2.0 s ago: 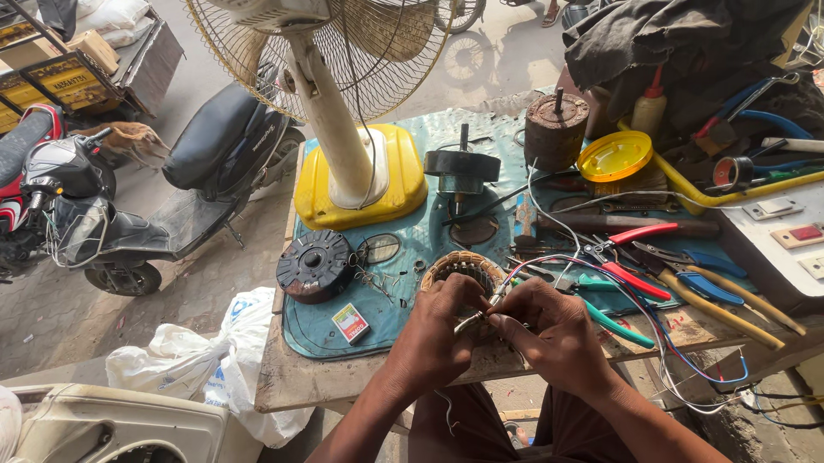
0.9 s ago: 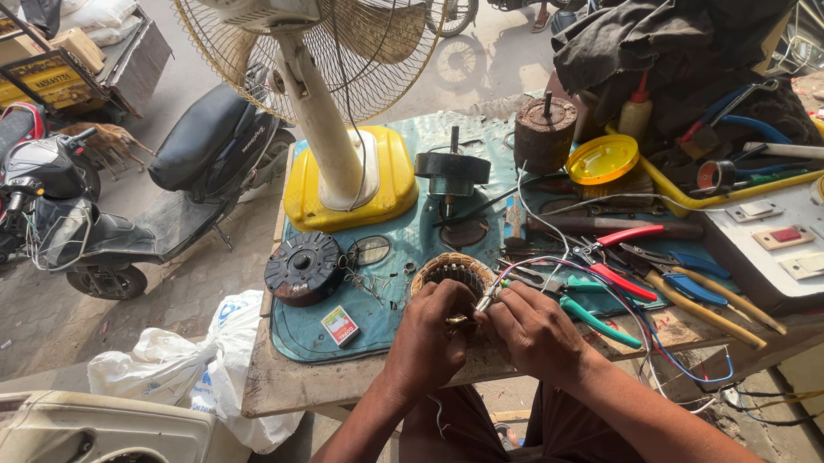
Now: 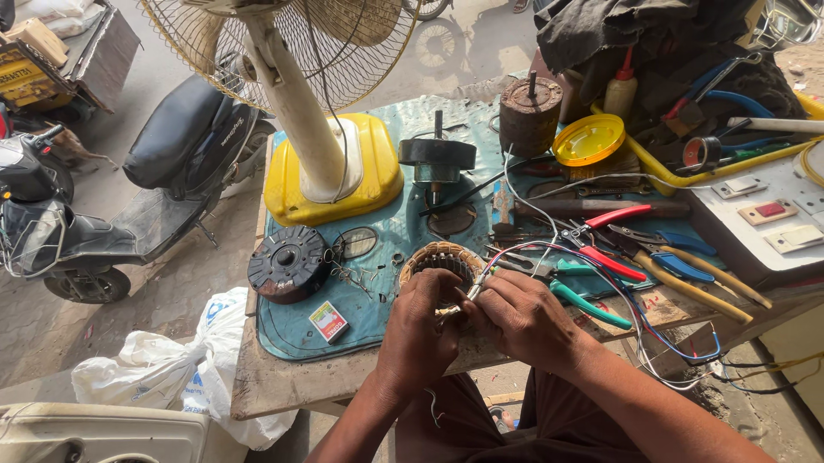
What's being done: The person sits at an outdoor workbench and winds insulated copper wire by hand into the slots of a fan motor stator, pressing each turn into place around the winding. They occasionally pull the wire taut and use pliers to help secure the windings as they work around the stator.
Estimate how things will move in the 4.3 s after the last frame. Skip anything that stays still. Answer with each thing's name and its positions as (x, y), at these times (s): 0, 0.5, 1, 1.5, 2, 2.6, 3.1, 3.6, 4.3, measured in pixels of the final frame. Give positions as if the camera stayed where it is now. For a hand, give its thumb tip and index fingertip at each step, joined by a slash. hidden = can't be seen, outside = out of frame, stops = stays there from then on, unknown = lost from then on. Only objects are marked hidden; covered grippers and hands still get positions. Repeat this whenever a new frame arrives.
red-handled wire cutters: (601, 235) (601, 235) (621, 231) (645, 306) (492, 362) (484, 349) (479, 348) stops
left hand: (458, 317)/(455, 284) (461, 309)/(463, 291) (460, 309)/(469, 297) (454, 308)/(452, 294) (449, 308)/(445, 297) stops
right hand: (466, 307)/(479, 305) (624, 275)/(599, 204) (646, 266)/(609, 191) (650, 375)/(592, 288) (534, 420)/(460, 378) (515, 403)/(452, 363) (489, 397)/(450, 363) (473, 394)/(447, 357) (458, 353)/(463, 365)

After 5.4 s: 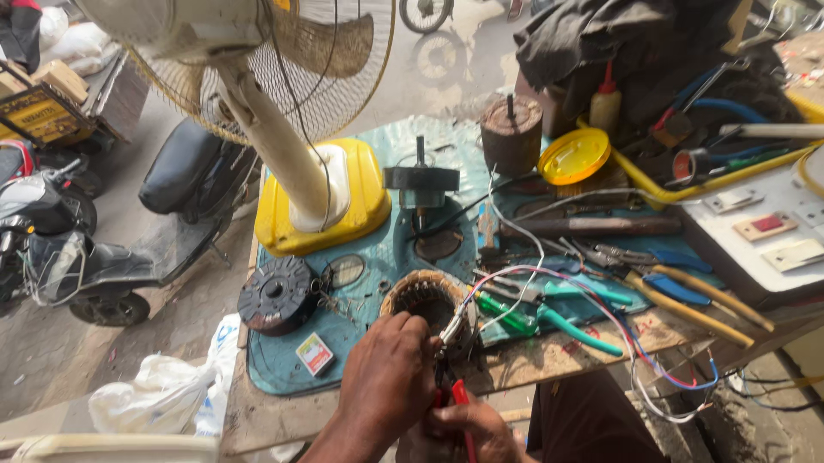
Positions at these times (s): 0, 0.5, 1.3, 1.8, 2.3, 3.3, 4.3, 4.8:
left hand: (434, 342)/(422, 342) (429, 355)/(421, 349) (433, 352)/(426, 349) (437, 353)/(429, 349) (438, 352)/(429, 349) (435, 355)/(428, 350) (430, 355)/(432, 345) (416, 352)/(421, 342)
right hand: (443, 408)/(418, 387) (453, 425)/(439, 425) (452, 424)/(412, 399) (447, 401)/(439, 415) (453, 419)/(416, 390) (454, 417)/(428, 403) (457, 423)/(438, 414) (445, 440)/(434, 432)

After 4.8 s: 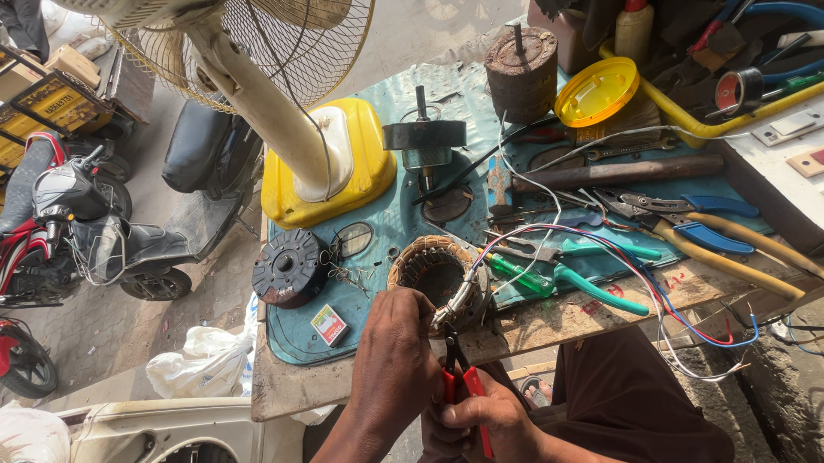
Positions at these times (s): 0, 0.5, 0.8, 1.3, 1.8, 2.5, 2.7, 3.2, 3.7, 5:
red-handled wire cutters: (460, 378) (598, 394) (695, 405) (653, 174) (651, 181) stops
thin piece of binding wire: hidden hidden hidden hidden hidden (519, 153) (558, 159) (778, 240) outside (701, 390)
left hand: (419, 326)/(423, 315) (342, 241)/(332, 251) (348, 235)/(296, 172) (403, 379)/(391, 362) (418, 393)/(412, 373) (429, 361)/(419, 335) (471, 315)/(445, 258) (609, 265)/(609, 272) (679, 371)/(642, 367) (678, 378)/(673, 385)
right hand: (453, 413)/(442, 404) outside/(507, 418) (665, 431)/(647, 351) (615, 197)/(662, 138) (521, 204)/(530, 198) (553, 153)/(552, 154) (598, 172)/(590, 171) outside outside (746, 405)/(794, 390)

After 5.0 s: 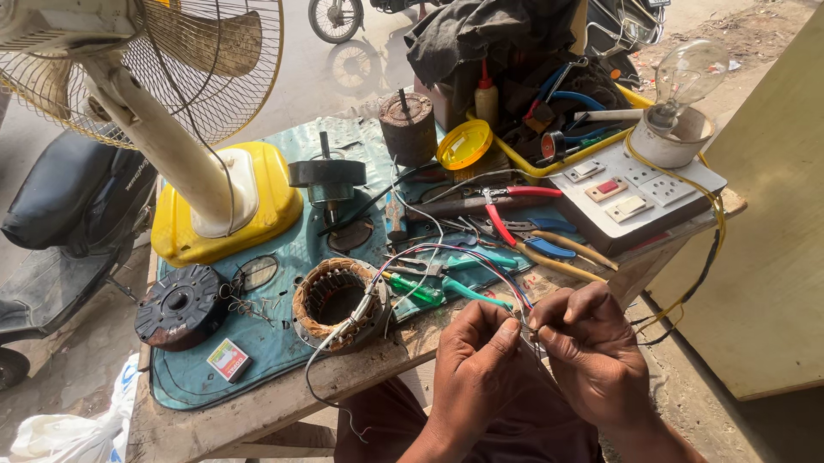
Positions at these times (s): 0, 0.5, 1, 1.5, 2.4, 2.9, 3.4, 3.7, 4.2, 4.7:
thin piece of binding wire: (528, 331) (487, 351) (471, 341) (445, 353) (481, 416) outside outside (364, 453) (289, 321) (292, 312)
left hand: (513, 325)/(512, 332) (461, 327)/(459, 337) (455, 332)/(451, 343) (407, 335)/(412, 342) outside/(400, 462) outside outside outside (287, 352)/(288, 330) (288, 338)/(284, 324)
right hand: (554, 335)/(576, 317) (546, 322)/(554, 306) (502, 353)/(516, 325) (587, 297)/(588, 284) (603, 330)/(590, 333) (408, 461)/(408, 451) outside (412, 444)/(393, 436) (313, 343)/(295, 324) (310, 329)/(300, 315)

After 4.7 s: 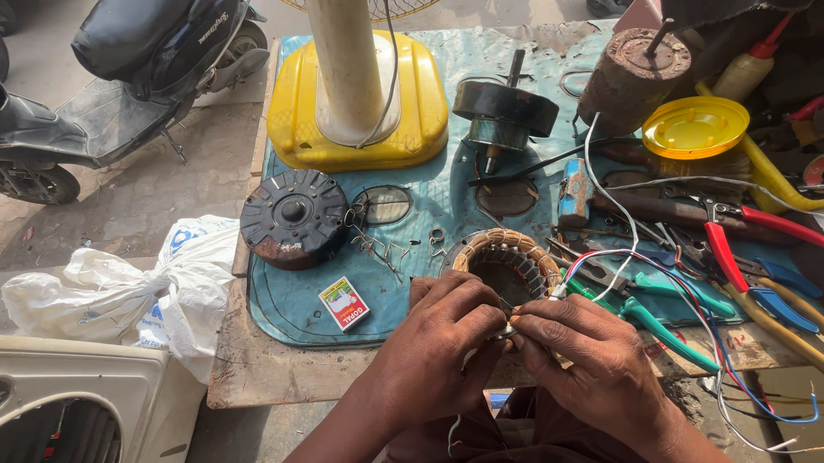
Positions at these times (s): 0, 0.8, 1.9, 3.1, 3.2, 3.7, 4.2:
copper-wound stator with lead wires: (506, 274) (505, 274) (512, 284) (510, 282) (510, 282) (519, 284) (516, 288)
thin piece of binding wire: (507, 313) (516, 322) (531, 419) (513, 392) (514, 392) (526, 377) (531, 364)
left hand: (500, 349)/(503, 330) (507, 361)/(518, 344) (506, 383)/(488, 373) (504, 388)/(490, 374) (504, 386)/(489, 374) (530, 329)/(532, 320) (506, 340)/(515, 329)
right hand: (521, 341)/(517, 319) (526, 347)/(520, 328) (549, 440)/(558, 441) (524, 399)/(530, 405) (526, 396)/(529, 401) (524, 393)/(534, 386) (534, 388)/(544, 382)

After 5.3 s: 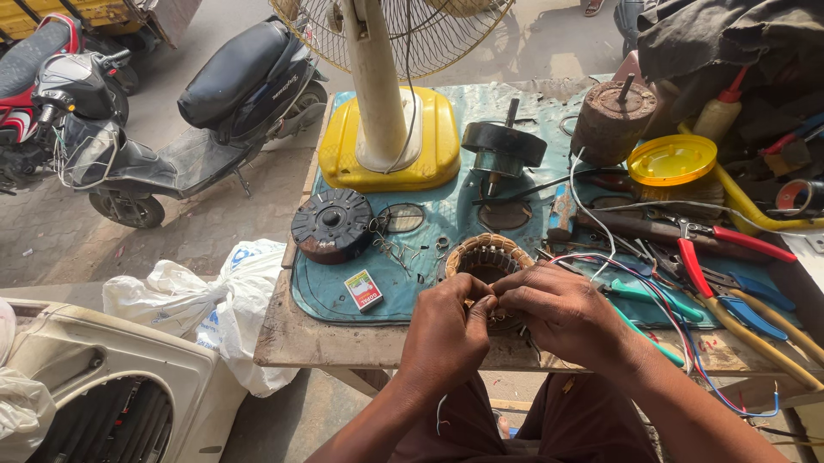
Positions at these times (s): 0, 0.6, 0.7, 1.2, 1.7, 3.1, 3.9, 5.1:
thin piece of binding wire: (493, 296) (489, 304) (490, 307) (490, 302) (493, 302) (504, 307) (501, 296) (502, 276)
left hand: (491, 298)/(490, 300) (488, 314)/(475, 294) (484, 311)/(473, 296) (491, 314)/(474, 291) (493, 329)/(488, 319) (494, 328)/(494, 294) (494, 292)/(481, 288) (503, 314)/(505, 305)
right hand: (517, 310)/(499, 300) (509, 310)/(497, 300) (518, 315)/(493, 307) (503, 316)/(507, 304) (505, 293)/(501, 290) (519, 319)/(515, 301) (516, 306)/(510, 312) (526, 297)/(511, 292)

